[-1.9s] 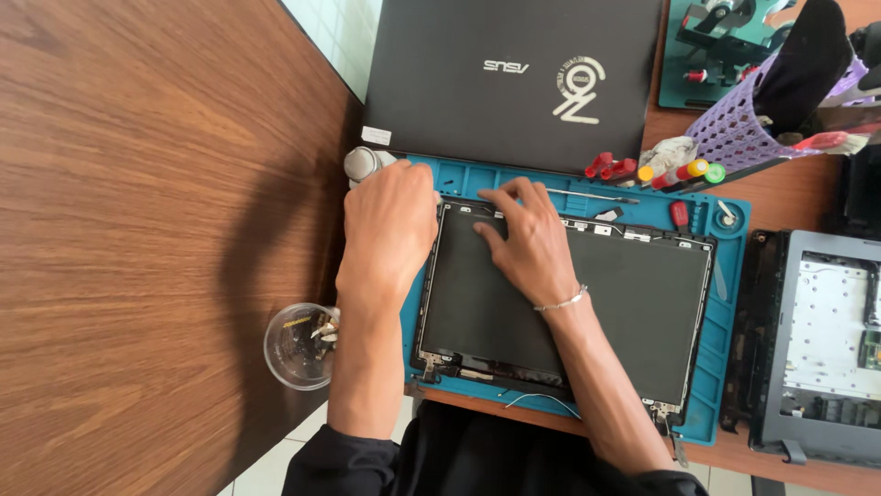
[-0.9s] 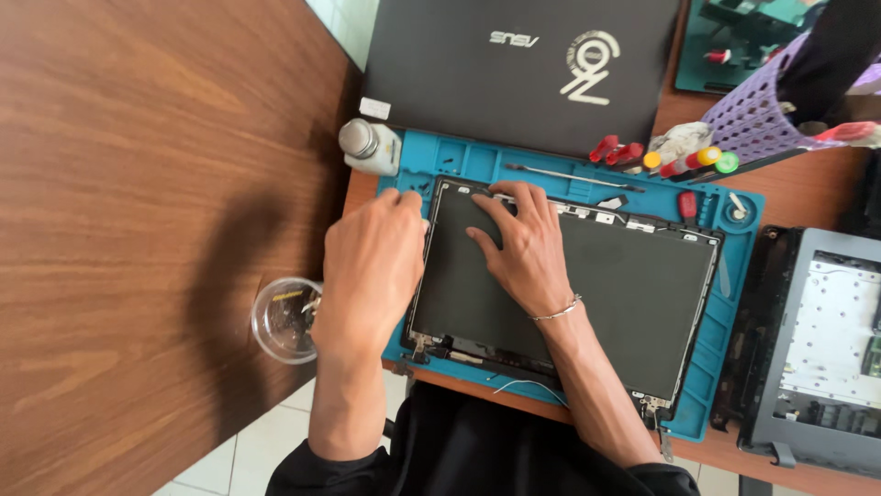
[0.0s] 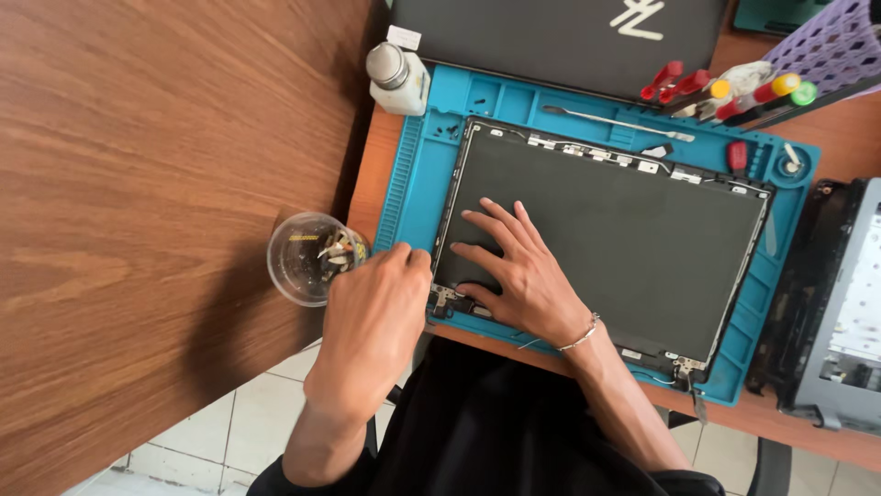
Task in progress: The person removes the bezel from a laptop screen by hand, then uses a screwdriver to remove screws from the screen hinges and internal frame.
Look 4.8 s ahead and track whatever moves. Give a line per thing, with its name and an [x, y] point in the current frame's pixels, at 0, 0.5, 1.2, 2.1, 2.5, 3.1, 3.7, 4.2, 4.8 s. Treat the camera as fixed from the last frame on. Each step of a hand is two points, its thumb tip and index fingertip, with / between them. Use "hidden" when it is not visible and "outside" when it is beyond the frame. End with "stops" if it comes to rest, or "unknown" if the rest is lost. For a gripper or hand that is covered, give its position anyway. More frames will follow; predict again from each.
left hand: [407, 286]/[411, 280] [413, 306]/[413, 300] [425, 300]/[423, 296] [428, 301]/[429, 289] [430, 309]/[433, 291] [430, 308]/[430, 297] stops

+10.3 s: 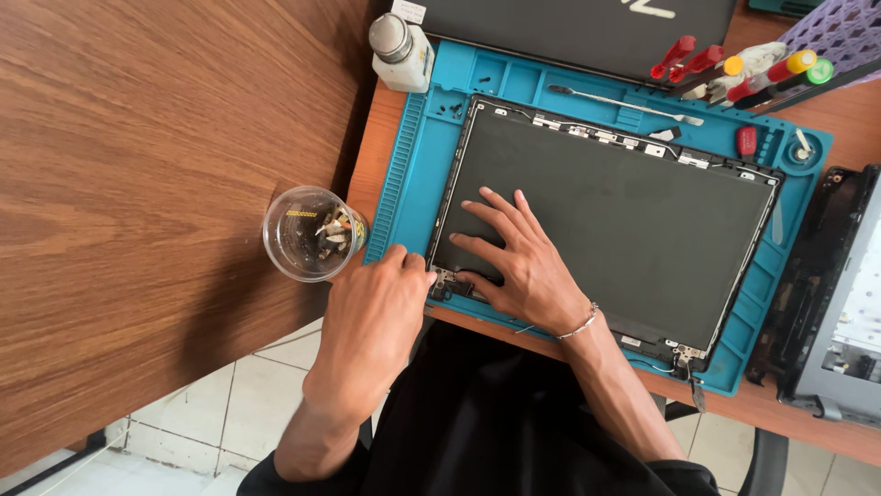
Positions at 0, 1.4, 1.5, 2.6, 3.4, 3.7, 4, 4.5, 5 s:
small green-handled screwdriver: hidden [446, 203] [453, 195] [463, 83] [456, 104] [448, 182] hidden hidden hidden
left hand: [430, 274]/[411, 284] [443, 215]/[419, 221] [449, 206]/[427, 212] [464, 91]/[452, 90] [458, 108]/[447, 116] [446, 190]/[435, 194] [429, 268]/[425, 268] [430, 283]/[422, 288] [423, 296]/[436, 264]
right hand: [462, 279]/[453, 242] [496, 224]/[502, 184] [500, 214]/[508, 173] [495, 81]/[490, 65] [505, 89]/[496, 65] [498, 147]/[494, 115] [477, 243]/[467, 203] [473, 285]/[463, 245] [474, 296]/[477, 281]

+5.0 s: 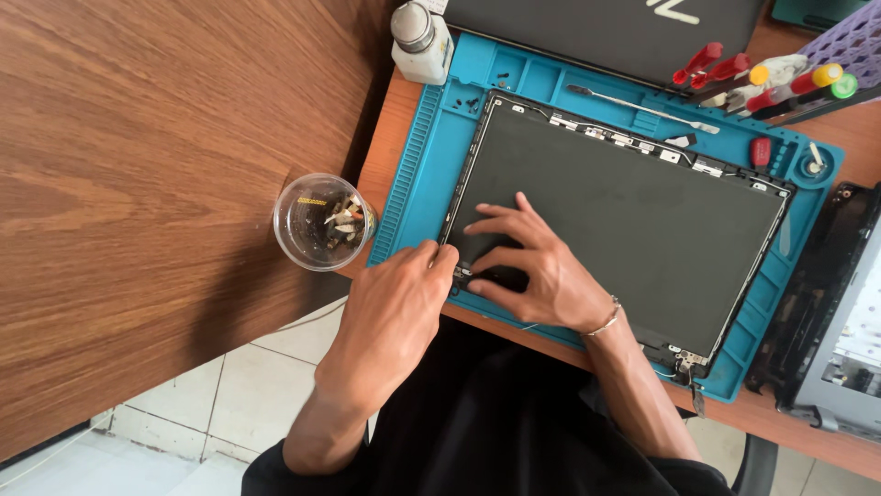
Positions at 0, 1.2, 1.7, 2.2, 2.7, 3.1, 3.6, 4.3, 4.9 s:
left hand: [426, 288]/[441, 257] [429, 282]/[441, 267] [426, 285]/[438, 268] [432, 281]/[440, 264] [435, 282]/[446, 264] [435, 289]/[448, 267] [445, 284]/[446, 278] [449, 284]/[457, 253] [447, 290]/[454, 261]
right hand: [476, 292]/[480, 276] [479, 300]/[475, 291] [478, 301]/[479, 292] [474, 307]/[475, 301] [479, 308]/[481, 305] [475, 299]/[480, 277] stops

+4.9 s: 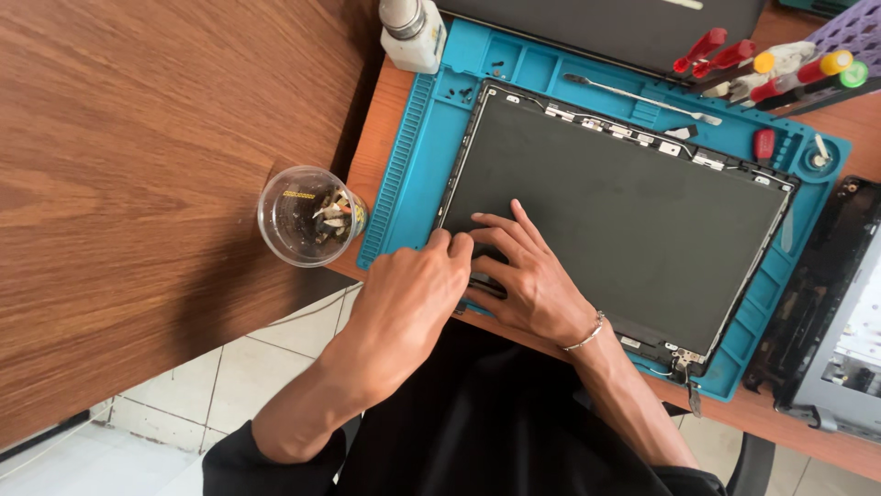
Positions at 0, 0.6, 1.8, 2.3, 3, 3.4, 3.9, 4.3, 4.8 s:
small green-handled screwdriver: hidden hidden hidden hidden hidden hidden hidden [435, 128] [472, 66]
left hand: [436, 286]/[443, 257] [436, 283]/[443, 254] [424, 278]/[431, 266] [446, 268]/[422, 274] [424, 286]/[426, 272] [449, 274]/[425, 274] [426, 263]/[407, 264] [426, 143]/[412, 139] [462, 81]/[457, 69]
right hand: [466, 295]/[471, 273] [465, 295]/[467, 273] [463, 296]/[465, 276] [466, 297]/[465, 278] [465, 299]/[464, 279] [465, 299]/[466, 281] [465, 297]/[470, 278] [508, 175]/[521, 128] [500, 76]/[501, 46]

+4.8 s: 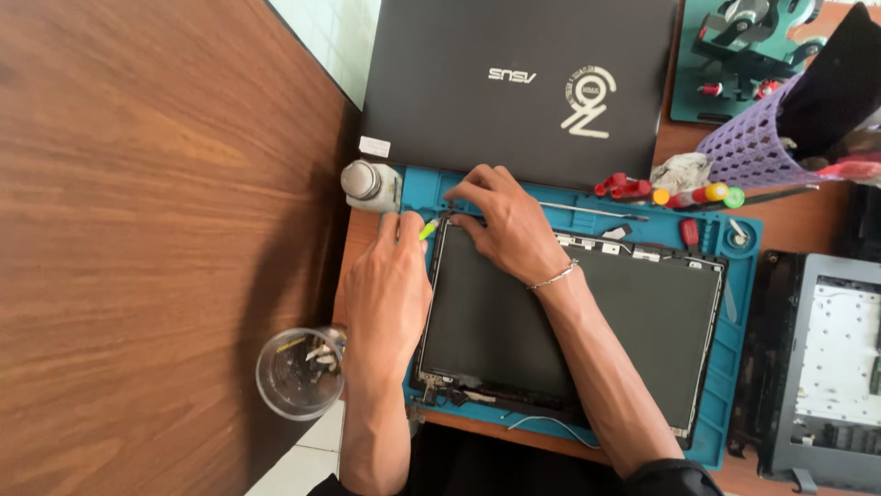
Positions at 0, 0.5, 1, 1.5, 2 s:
small green-handled screwdriver: [428, 229] [424, 222] [418, 226] [430, 267] [427, 280]
left hand: [422, 242]/[416, 233] [422, 233]/[414, 229] [415, 243]/[405, 249] [428, 280]/[426, 282] [425, 298]/[429, 292]
right hand: [454, 219]/[451, 197] [454, 200]/[456, 198] [483, 216]/[485, 202] [581, 279]/[602, 255] [685, 368]/[743, 334]

